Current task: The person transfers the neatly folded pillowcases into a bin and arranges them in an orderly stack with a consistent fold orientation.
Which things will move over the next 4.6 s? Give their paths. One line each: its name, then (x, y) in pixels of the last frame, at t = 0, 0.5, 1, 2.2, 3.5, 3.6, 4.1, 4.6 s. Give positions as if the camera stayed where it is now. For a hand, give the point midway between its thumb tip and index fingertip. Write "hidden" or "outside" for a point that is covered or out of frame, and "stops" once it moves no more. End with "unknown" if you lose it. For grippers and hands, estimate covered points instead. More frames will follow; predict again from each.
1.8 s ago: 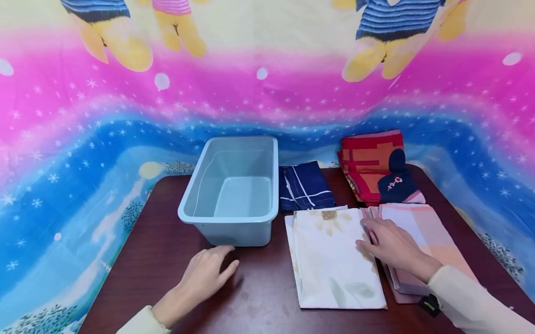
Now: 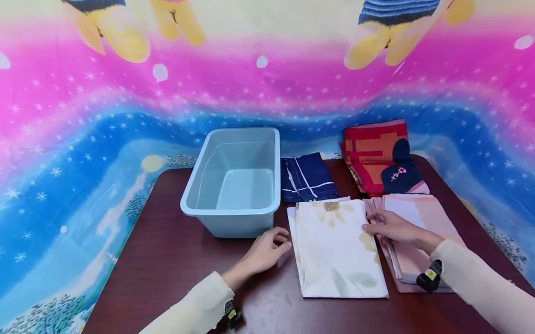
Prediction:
left hand: (293, 240) (296, 241) (301, 239) (311, 240) (310, 237) stops
right hand: (368, 224) (369, 229) (371, 237) (374, 239) (370, 237) (371, 237) (372, 238) (368, 236)

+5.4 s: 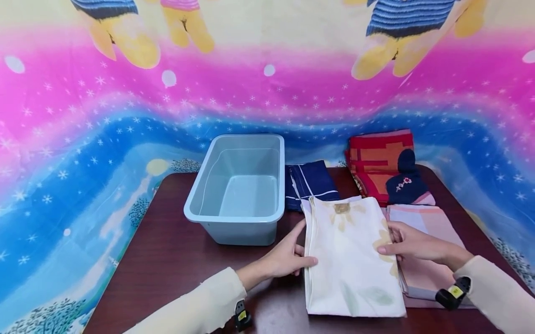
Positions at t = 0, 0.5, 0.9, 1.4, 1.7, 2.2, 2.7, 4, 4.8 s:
white floral pillowcase: (350, 255) (350, 248) (344, 241) (329, 229) (323, 224) (307, 210) (291, 201) (256, 181) (242, 171)
left hand: (319, 239) (317, 229) (306, 220) (295, 204) (287, 198) (272, 185) (258, 179) (227, 161) (216, 153)
right hand: (377, 240) (380, 232) (376, 226) (366, 214) (359, 208) (344, 193) (327, 186) (289, 165) (275, 152)

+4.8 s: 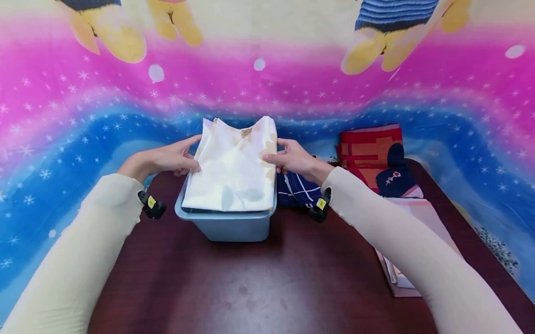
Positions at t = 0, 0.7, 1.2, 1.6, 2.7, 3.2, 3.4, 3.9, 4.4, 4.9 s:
white floral pillowcase: (233, 168) (229, 174) (232, 174) (232, 176) (233, 181) (233, 181) (233, 182) (241, 195) stops
left hand: (206, 149) (207, 156) (209, 157) (210, 160) (211, 167) (211, 167) (212, 168) (215, 173) stops
right hand: (266, 148) (261, 155) (261, 157) (261, 160) (261, 176) (262, 175) (261, 176) (259, 176) stops

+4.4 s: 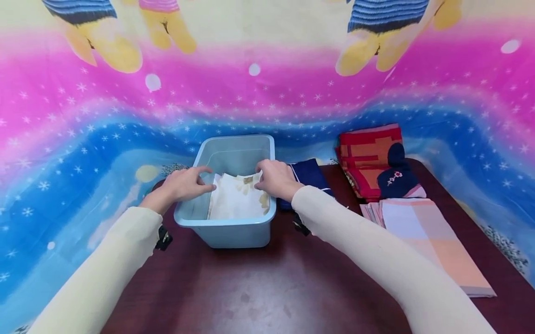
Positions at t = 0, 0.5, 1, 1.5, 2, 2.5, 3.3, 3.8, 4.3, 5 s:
left hand: (215, 179) (215, 178) (215, 178) (213, 177) (211, 176) (208, 176) (221, 184) (231, 191) (245, 191) (263, 193)
right hand: (257, 179) (256, 177) (255, 177) (257, 176) (260, 177) (265, 182) (281, 194) (292, 198) (302, 197) (316, 193)

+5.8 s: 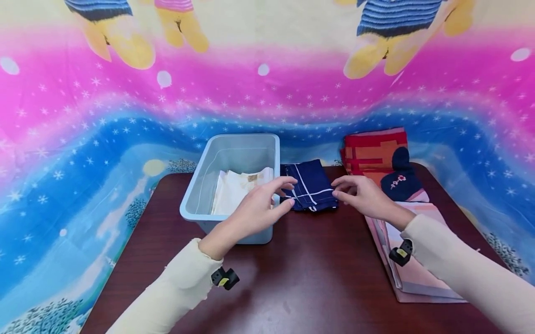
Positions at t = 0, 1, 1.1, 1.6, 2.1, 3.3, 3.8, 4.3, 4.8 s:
navy pillowcase with white stripes: (308, 186) (308, 186) (308, 186) (308, 186) (308, 186) (308, 185) (312, 187) (318, 192) (319, 201)
left hand: (299, 192) (331, 212) (331, 212) (325, 210) (317, 210) (309, 218) (307, 219) (303, 210) (301, 206)
right hand: (336, 191) (343, 189) (343, 188) (340, 186) (338, 191) (335, 189) (339, 194) (341, 208) (342, 208)

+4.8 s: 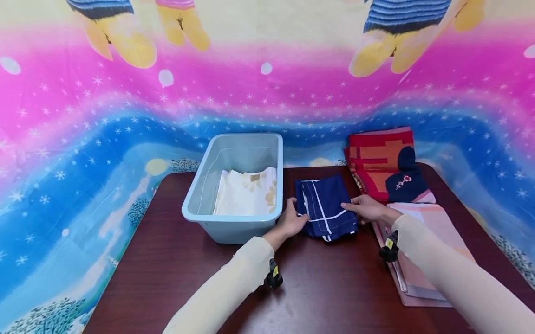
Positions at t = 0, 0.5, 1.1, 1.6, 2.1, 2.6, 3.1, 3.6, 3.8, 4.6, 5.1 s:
navy pillowcase with white stripes: (325, 208) (325, 217) (328, 230) (333, 242) (333, 243) (334, 244) (335, 244) (335, 244) (336, 243) stops
left hand: (305, 207) (308, 215) (309, 220) (321, 238) (321, 240) (320, 240) (322, 243) (322, 243) (322, 243) (322, 238) (322, 231)
right hand: (347, 209) (348, 210) (350, 224) (356, 242) (361, 245) (360, 246) (362, 246) (363, 245) (363, 245) (354, 235) (354, 231)

